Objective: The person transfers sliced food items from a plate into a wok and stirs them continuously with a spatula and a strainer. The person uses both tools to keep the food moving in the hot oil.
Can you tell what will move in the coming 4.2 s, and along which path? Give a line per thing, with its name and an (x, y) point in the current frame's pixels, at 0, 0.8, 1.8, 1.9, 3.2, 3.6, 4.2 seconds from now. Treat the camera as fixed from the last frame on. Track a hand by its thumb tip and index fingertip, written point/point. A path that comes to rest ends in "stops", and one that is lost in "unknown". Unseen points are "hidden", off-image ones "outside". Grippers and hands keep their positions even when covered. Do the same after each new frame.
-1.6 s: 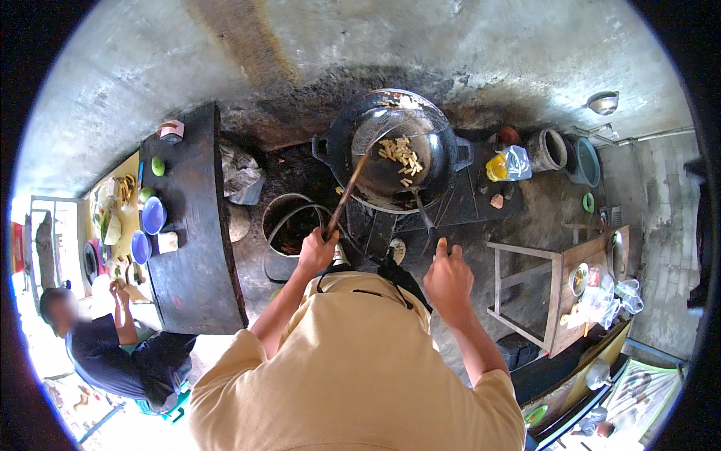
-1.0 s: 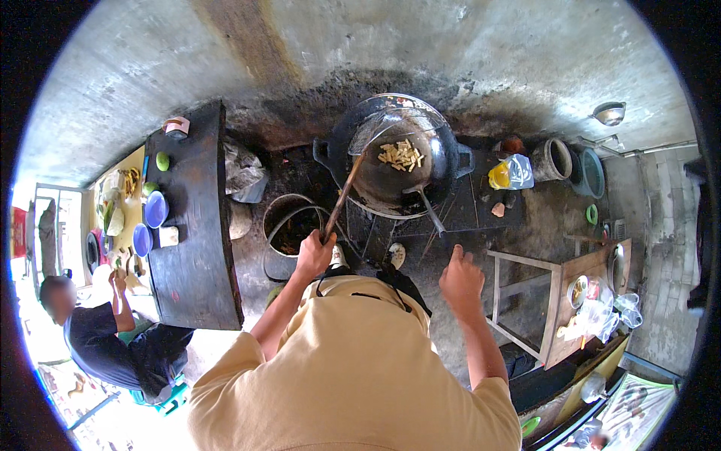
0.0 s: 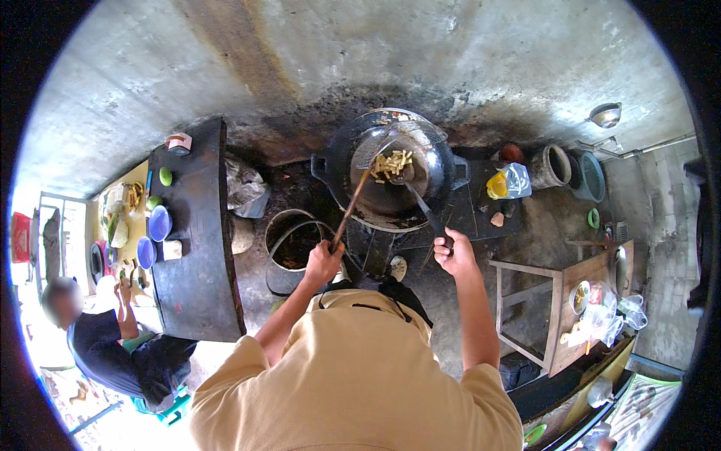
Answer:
wire strainer with wooden handle: (366, 174) (352, 159) (347, 160) (347, 161) (355, 164) (348, 156) (356, 174)
metal ladle spatula with black handle: (419, 200) (433, 194) (413, 184) (409, 182) (394, 216) (426, 195) (445, 214)
bunch of sliced food pieces: (392, 165) (378, 168) (379, 174) (378, 175) (385, 167) (383, 171) (389, 174)
left hand: (342, 245)/(331, 250) (329, 242)/(316, 245) (330, 244)/(320, 248) (329, 244)/(319, 248) (332, 245)/(321, 250) (327, 237)/(316, 243) (334, 248)/(322, 250)
right hand: (448, 226)/(447, 238) (435, 239)/(448, 228) (420, 232)/(430, 211) (418, 231)/(426, 211) (412, 249)/(416, 239) (442, 204)/(443, 214) (463, 248)/(461, 242)

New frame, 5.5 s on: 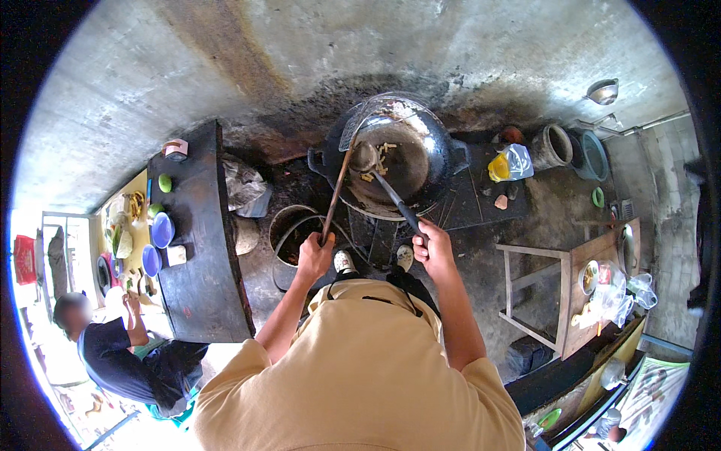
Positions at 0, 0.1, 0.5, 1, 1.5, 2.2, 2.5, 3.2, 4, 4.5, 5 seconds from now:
wire strainer with wooden handle: (348, 156) (350, 156) (349, 155) (346, 154) (350, 155) (360, 168) (343, 158) (353, 160) (366, 167) (348, 159) (350, 156)
metal ladle spatula with black handle: (391, 193) (396, 194) (407, 198) (409, 200) (422, 203) (407, 192) (410, 193) (392, 206) (404, 194) (393, 191) (409, 198)
bunch of sliced food pieces: (374, 165) (375, 164) (385, 174) (392, 174) (396, 175) (396, 159) (391, 155) (389, 158) (396, 160) (387, 156) (384, 169)
left hand: (332, 236)/(322, 241) (333, 236)/(323, 241) (331, 235)/(320, 239) (328, 235)/(318, 239) (329, 236)/(319, 239) (333, 243)/(325, 250) (325, 239)/(316, 248) (329, 237)/(317, 241) (335, 240)/(323, 245) (319, 238)/(308, 241) (317, 236)/(305, 239)
right hand: (422, 224)/(418, 223) (427, 223)/(427, 230) (434, 233)/(427, 232) (434, 235)/(429, 237) (443, 232)/(444, 242) (422, 219)/(417, 225) (421, 232)/(422, 222) (427, 245)/(425, 248) (425, 214)/(422, 223) (404, 239)/(406, 225) (421, 232)/(418, 228)

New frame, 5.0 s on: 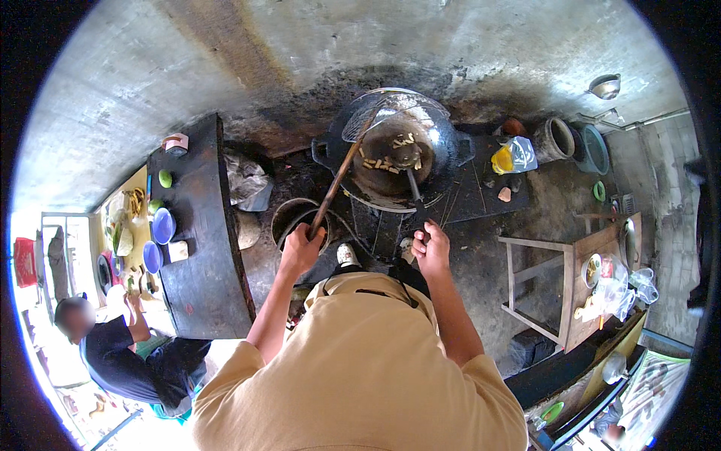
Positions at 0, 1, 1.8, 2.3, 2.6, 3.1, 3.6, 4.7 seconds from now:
wire strainer with wooden handle: (355, 148) (360, 147) (376, 159) (357, 149) (356, 152) (348, 151) (354, 156) (376, 155)
metal ladle spatula with black handle: (415, 189) (396, 199) (416, 191) (414, 189) (444, 202) (413, 175) (436, 214) (411, 186)
bunch of sliced food pieces: (390, 160) (405, 157) (405, 152) (393, 143) (394, 149) (384, 144) (382, 150) (408, 147)
left hand: (322, 229)/(310, 232) (329, 228)/(317, 230) (340, 232)/(329, 234) (325, 231)/(313, 233) (328, 231)/(315, 231) (334, 233)/(323, 239) (338, 230)/(328, 234) (349, 229)/(337, 232)
right hand: (427, 224)/(424, 220) (423, 237)/(417, 235) (430, 216)/(430, 222) (433, 229)/(439, 224) (457, 236)/(456, 235) (431, 209)/(431, 204) (462, 238)/(465, 247) (423, 220)/(419, 226)

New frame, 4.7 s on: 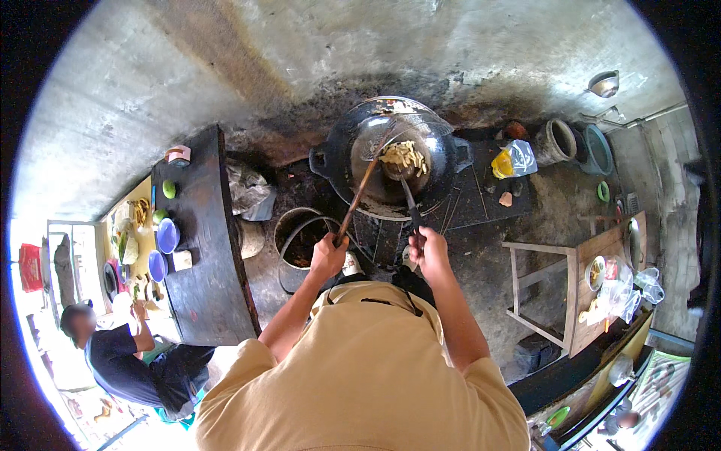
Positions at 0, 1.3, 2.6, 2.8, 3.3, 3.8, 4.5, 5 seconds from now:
wire strainer with wooden handle: (373, 165) (358, 169) (338, 156) (337, 157) (349, 159) (355, 162) (351, 156) (348, 159)
metal ladle spatula with black handle: (408, 194) (414, 188) (407, 172) (402, 185) (431, 179) (413, 209) (400, 205) (401, 194)
bunch of sliced food pieces: (403, 156) (383, 157) (370, 165) (370, 169) (382, 181) (379, 180) (387, 161) (385, 157)
left hand: (347, 238)/(336, 241) (330, 244)/(319, 249) (324, 237)/(315, 242) (322, 237)/(313, 241) (327, 239)/(317, 244) (329, 241)/(317, 245) (323, 240)/(311, 245) (322, 239)/(310, 243)
right hand: (420, 228)/(417, 234) (426, 219)/(430, 217) (432, 230)/(434, 206) (431, 239)/(426, 214) (449, 237)/(446, 211) (436, 266)/(439, 243) (413, 265)/(417, 236) (406, 241)/(413, 215)

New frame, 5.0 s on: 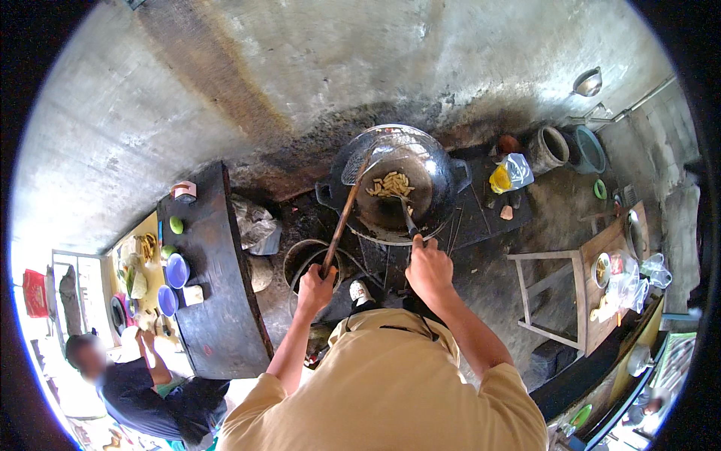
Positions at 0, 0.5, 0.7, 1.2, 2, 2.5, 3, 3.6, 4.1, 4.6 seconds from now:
wire strainer with wooden handle: (354, 189) (356, 196) (356, 199) (378, 205) (354, 200) (375, 202) (376, 208) (384, 174) (372, 190) (374, 202)
metal ladle spatula with black handle: (408, 219) (388, 211) (415, 221) (417, 218) (439, 230) (459, 238) (471, 223) (445, 204) (461, 213) (462, 228)
bunch of sliced food pieces: (390, 185) (395, 185) (395, 183) (404, 187) (402, 185) (418, 190) (432, 192) (424, 194) stops
left hand: (334, 268)/(322, 273) (339, 275)/(327, 279) (340, 276)/(328, 280) (352, 280)/(340, 282) (351, 281)/(341, 288) (375, 278)/(372, 291) (373, 271)/(375, 283) (370, 280)/(365, 286) (355, 274)/(346, 274) (360, 277)/(349, 278)
right hand: (417, 263)/(421, 238) (396, 248)/(403, 230) (426, 252)/(429, 236) (441, 264)/(437, 239) (467, 261)/(471, 256) (485, 279)/(484, 274) (487, 275)/(496, 261) (459, 265)/(468, 243) (476, 268)/(483, 253) (496, 235)/(493, 241)

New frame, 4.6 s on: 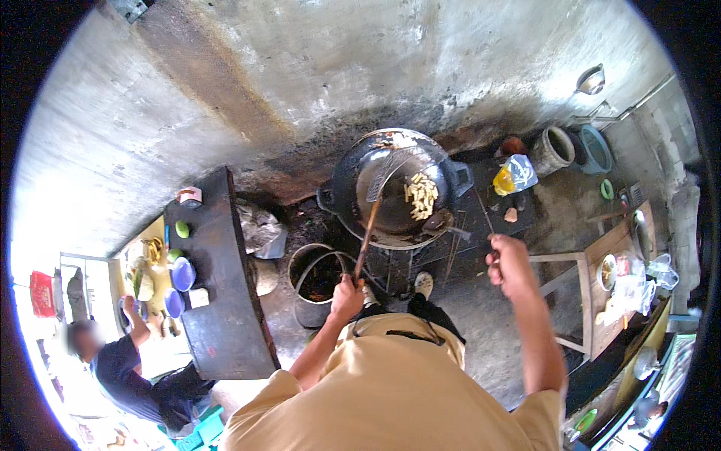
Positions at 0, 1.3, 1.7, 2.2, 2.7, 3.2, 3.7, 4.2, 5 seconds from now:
wire strainer with wooden handle: (375, 206) (369, 201) (354, 195) (357, 199) (353, 188) (367, 196) (354, 189) (361, 196) (356, 198)
metal ladle spatula with black handle: (460, 232) (445, 230) (405, 224) (434, 221) (427, 229) (390, 221) (376, 208) (408, 216) (420, 233)
bunch of sliced food pieces: (421, 195) (407, 190) (385, 188) (384, 192) (382, 190) (389, 188) (397, 180) stops
left hand: (361, 281)/(351, 282) (349, 274)/(339, 276) (329, 273)/(320, 274) (335, 275)/(323, 275) (336, 276)/(325, 280) (345, 279)/(333, 280) (341, 272)/(329, 274) (345, 275)/(334, 277) (351, 274)/(343, 280)
right hand: (494, 239)/(492, 245) (446, 263)/(451, 271) (418, 261)/(426, 258) (441, 250)/(443, 257) (463, 268)/(462, 248) (392, 249)/(399, 238) (374, 234)/(377, 235) (425, 242)/(430, 233) (444, 256)/(442, 256)

